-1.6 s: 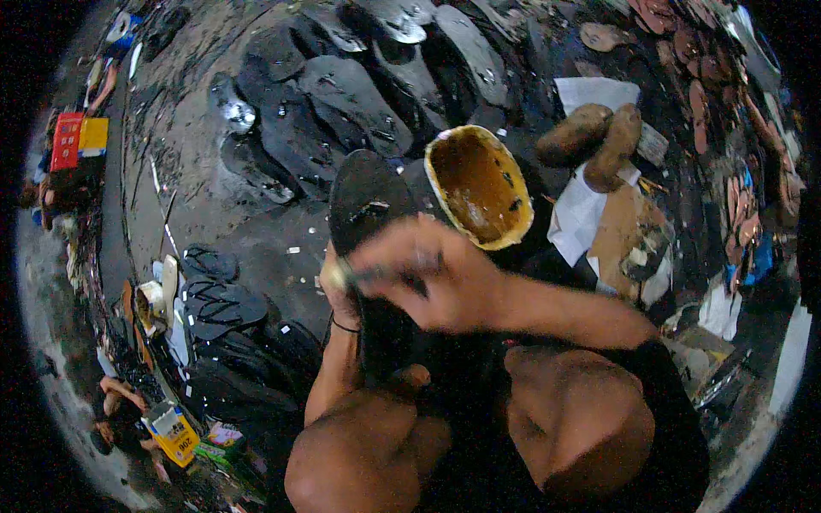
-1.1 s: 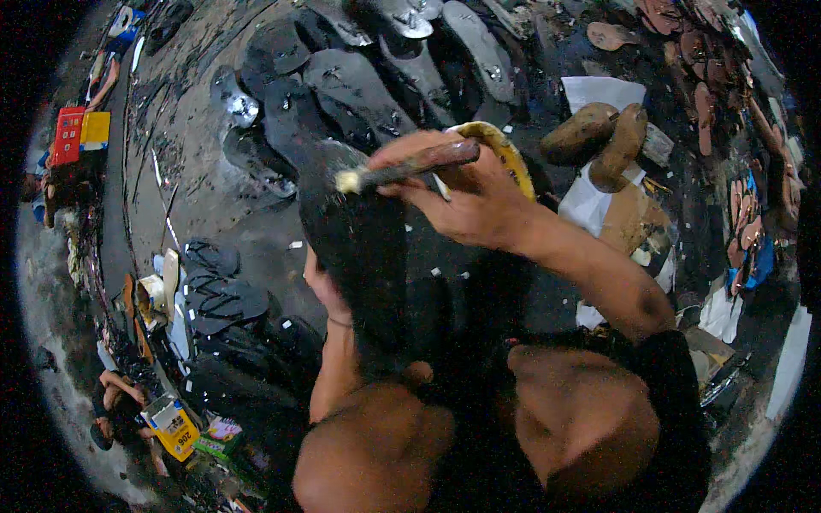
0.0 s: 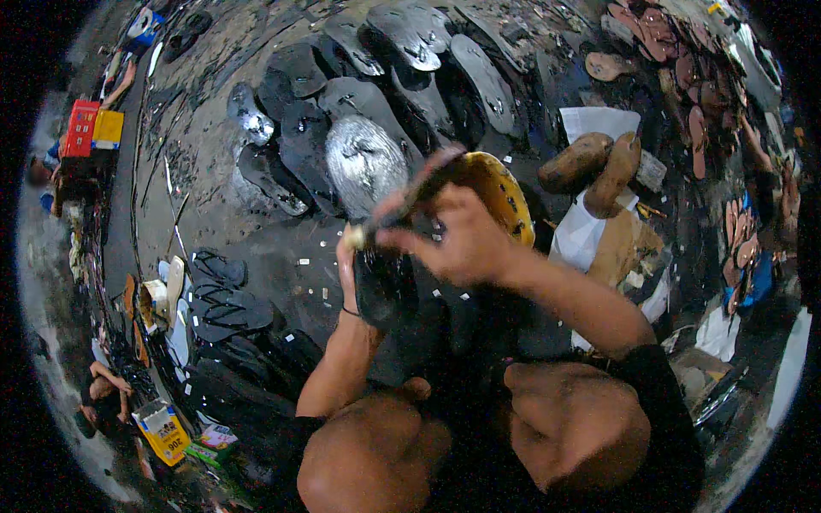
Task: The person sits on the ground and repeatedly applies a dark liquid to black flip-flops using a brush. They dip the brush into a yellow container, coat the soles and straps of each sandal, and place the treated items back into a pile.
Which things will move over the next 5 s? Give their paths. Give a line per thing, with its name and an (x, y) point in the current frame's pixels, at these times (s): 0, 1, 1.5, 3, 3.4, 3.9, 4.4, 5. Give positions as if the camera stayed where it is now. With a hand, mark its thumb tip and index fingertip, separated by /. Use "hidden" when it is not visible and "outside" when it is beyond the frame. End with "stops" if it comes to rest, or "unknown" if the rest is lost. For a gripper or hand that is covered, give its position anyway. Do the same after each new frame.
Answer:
wooden-handled glue brush: (404, 203) (426, 306) (421, 264) (501, 204) (537, 222) (532, 258) (423, 211) (413, 262)
black flip-flop: (373, 215) (377, 197) (342, 205) hidden hidden hidden hidden hidden
black flip-flop: (236, 312) (236, 312) (236, 312) hidden (218, 272) (359, 299) (364, 290) (393, 278)
left hand: (341, 222)/(377, 214) (340, 198)/(371, 192) (328, 209)/(354, 200) (226, 232)/(221, 245) (223, 255)/(211, 258) (404, 305)/(381, 276) (338, 242)/(367, 224) (339, 251)/(367, 224)
right hand: (389, 238)/(387, 218) (407, 341)/(380, 331) (405, 254)/(395, 236) (502, 217)/(510, 205) (528, 236)/(544, 230) (521, 270)/(543, 263) (404, 248)/(395, 219) (398, 242)/(395, 218)

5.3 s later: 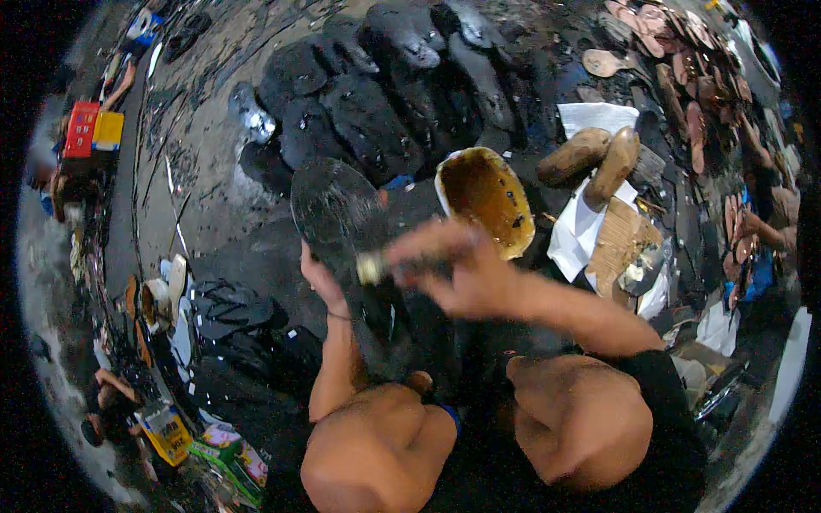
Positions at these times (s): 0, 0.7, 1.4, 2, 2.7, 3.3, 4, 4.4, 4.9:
wooden-handled glue brush: (421, 263) (541, 262) (411, 314) (403, 274) (527, 216) (553, 237) (390, 239) (417, 195) (427, 139)
black flip-flop: (351, 263) (352, 292) (326, 205) (386, 202) (250, 208) stops
black flip-flop: (236, 308) (236, 308) (236, 308) (236, 308) (236, 308) (238, 322) (380, 287) (370, 277) (372, 281)
left hand: (312, 241)/(329, 215) (335, 281)/(363, 271) (313, 213)/(342, 195) (345, 211)/(379, 199) (248, 216)/(250, 211) (272, 317)/(255, 315) (347, 251)/(372, 234) (322, 262)/(353, 237) (324, 265)/(345, 243)
right hand: (414, 267)/(404, 251) (526, 284)/(528, 267) (404, 321)/(375, 304) (391, 272)/(356, 249) (495, 232)/(495, 218) (531, 244)/(551, 239) (387, 260)/(372, 242) (396, 223)/(390, 201) (400, 182)/(396, 161)

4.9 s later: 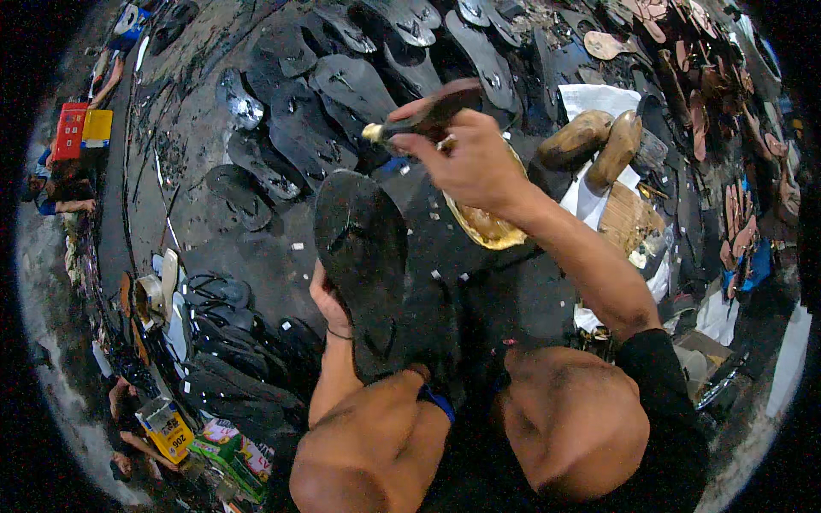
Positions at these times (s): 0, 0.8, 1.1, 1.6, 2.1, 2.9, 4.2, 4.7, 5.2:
wooden-handled glue brush: (423, 117) (555, 255) (410, 222) (402, 253) (403, 304) (508, 209) (367, 233) (381, 307) (411, 318)
black flip-flop: (367, 269) (350, 296) (337, 209) (310, 187) (358, 175) (267, 163) stops
black flip-flop: hidden hidden hidden hidden hidden hidden (363, 292) (356, 269) (336, 270)
left hand: (316, 254)/(337, 231) (332, 301)/(359, 292) (318, 229)/(347, 215) (299, 214)/(325, 196) (330, 203)/(352, 187) (282, 216)/(291, 212) (312, 253)/(336, 229) (303, 247)/(330, 213) (298, 264)/(322, 235)
right hand: (394, 164)/(390, 142) (540, 253)/(546, 235) (393, 252)/(383, 220) (379, 280)/(359, 260) (395, 334)/(367, 329) (479, 224)/(480, 210) (368, 286)/(348, 261) (358, 288)/(346, 257) (412, 312)/(401, 293)

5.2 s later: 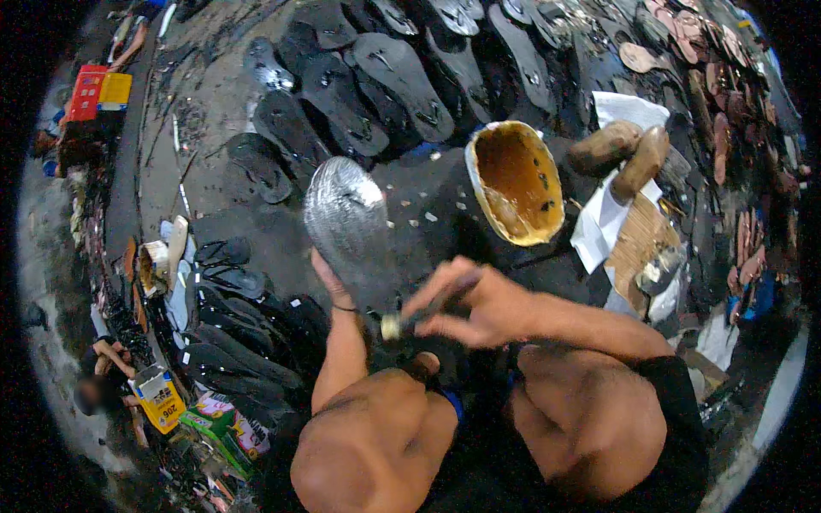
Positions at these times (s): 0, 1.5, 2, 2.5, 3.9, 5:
wooden-handled glue brush: (434, 305) (422, 216) (565, 183) (582, 223) stops
black flip-flop: (355, 250) (411, 197) (364, 177) (453, 185) (487, 243) (483, 255)
left hand: (318, 240)/(345, 213) (344, 196)/(373, 175) (340, 178)/(373, 169) (412, 216)/(430, 186) (462, 240)/(456, 228) (456, 244)/(462, 231)
right hand: (436, 299)/(428, 279) (427, 342)/(394, 332) (522, 222)/(516, 198) (586, 216)/(605, 206) (479, 318)/(503, 169) (469, 319)/(495, 182)

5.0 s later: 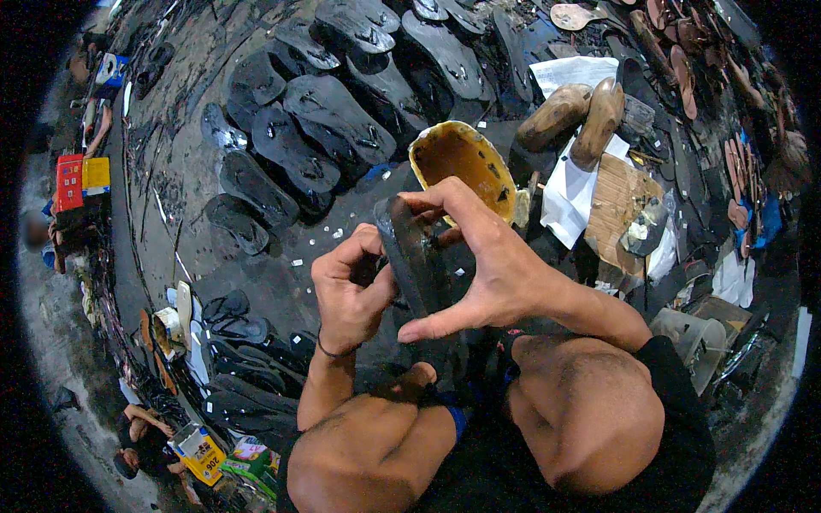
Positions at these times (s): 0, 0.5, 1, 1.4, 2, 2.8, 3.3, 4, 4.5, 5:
wooden-handled glue brush: (525, 203) (525, 203) (525, 203) (525, 203) (590, 204) (525, 214) (534, 290) (310, 204) (351, 124) (447, 168)
black flip-flop: (416, 267) (475, 206) (414, 203) (352, 212) (490, 49) stops
black flip-flop: hidden hidden hidden hidden hidden (260, 410) (397, 295) (370, 281) (361, 284) (351, 320)
left hand: (397, 261)/(399, 248) (441, 288)/(403, 224) (405, 268)/(395, 251) (335, 249)/(338, 230) (459, 118)/(447, 103) (291, 422)/(271, 421) (406, 293)/(387, 281) (326, 267)/(350, 244) (319, 277)/(340, 248) (325, 314)/(349, 290)
right hand: (415, 330)/(407, 197) (563, 148)/(459, 124) (455, 175)/(424, 148) (545, 198)/(528, 211) (569, 208)/(563, 206) (534, 183)/(551, 169) (548, 225)/(555, 220) (349, 220)/(325, 203) (359, 154)/(351, 139) (456, 175)/(460, 163)

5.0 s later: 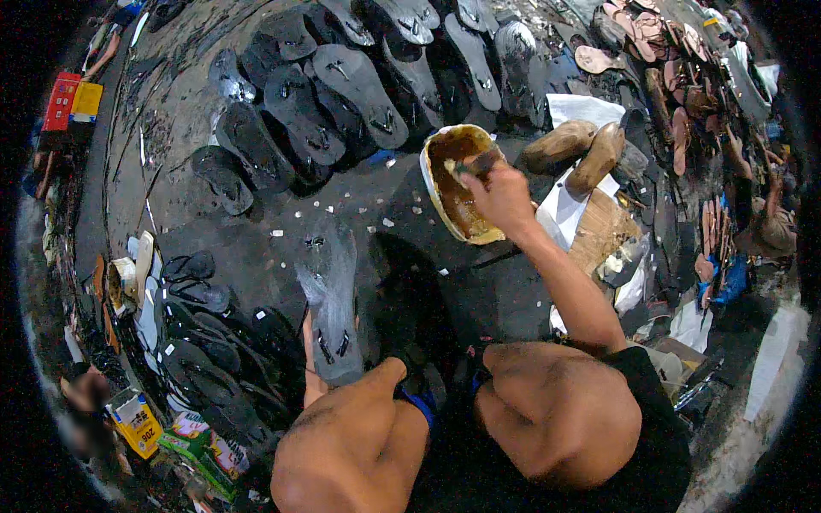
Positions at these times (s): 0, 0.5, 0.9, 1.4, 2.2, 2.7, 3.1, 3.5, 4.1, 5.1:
wooden-handled glue brush: (475, 164) (517, 215) (385, 335) (359, 168) (389, 293) (497, 169) (535, 233) (506, 249) (399, 120) (534, 158)
black flip-flop: (330, 301) (310, 237) (277, 192) (354, 188) (281, 150) (313, 108) stops
black flip-flop: hidden hidden hidden hidden hidden (206, 378) (197, 373) (341, 292) (330, 260) (340, 295)
left hand: (300, 291)/(330, 271) (299, 244)/(327, 236) (259, 209)/(296, 187) (311, 197)/(362, 179) (262, 164)/(286, 149) (315, 304)/(303, 293) (211, 396)/(195, 382) (376, 265)/(344, 237) (288, 249)/(324, 224) (317, 309)/(347, 302)
right hand: (463, 176)/(468, 166) (495, 239)/(492, 217) (380, 326)/(334, 318) (361, 243)/(323, 232) (398, 313)/(381, 293) (500, 174)/(509, 161) (527, 232)/(542, 218) (490, 260)/(487, 244) (367, 159)/(370, 131) (511, 180)/(516, 168)

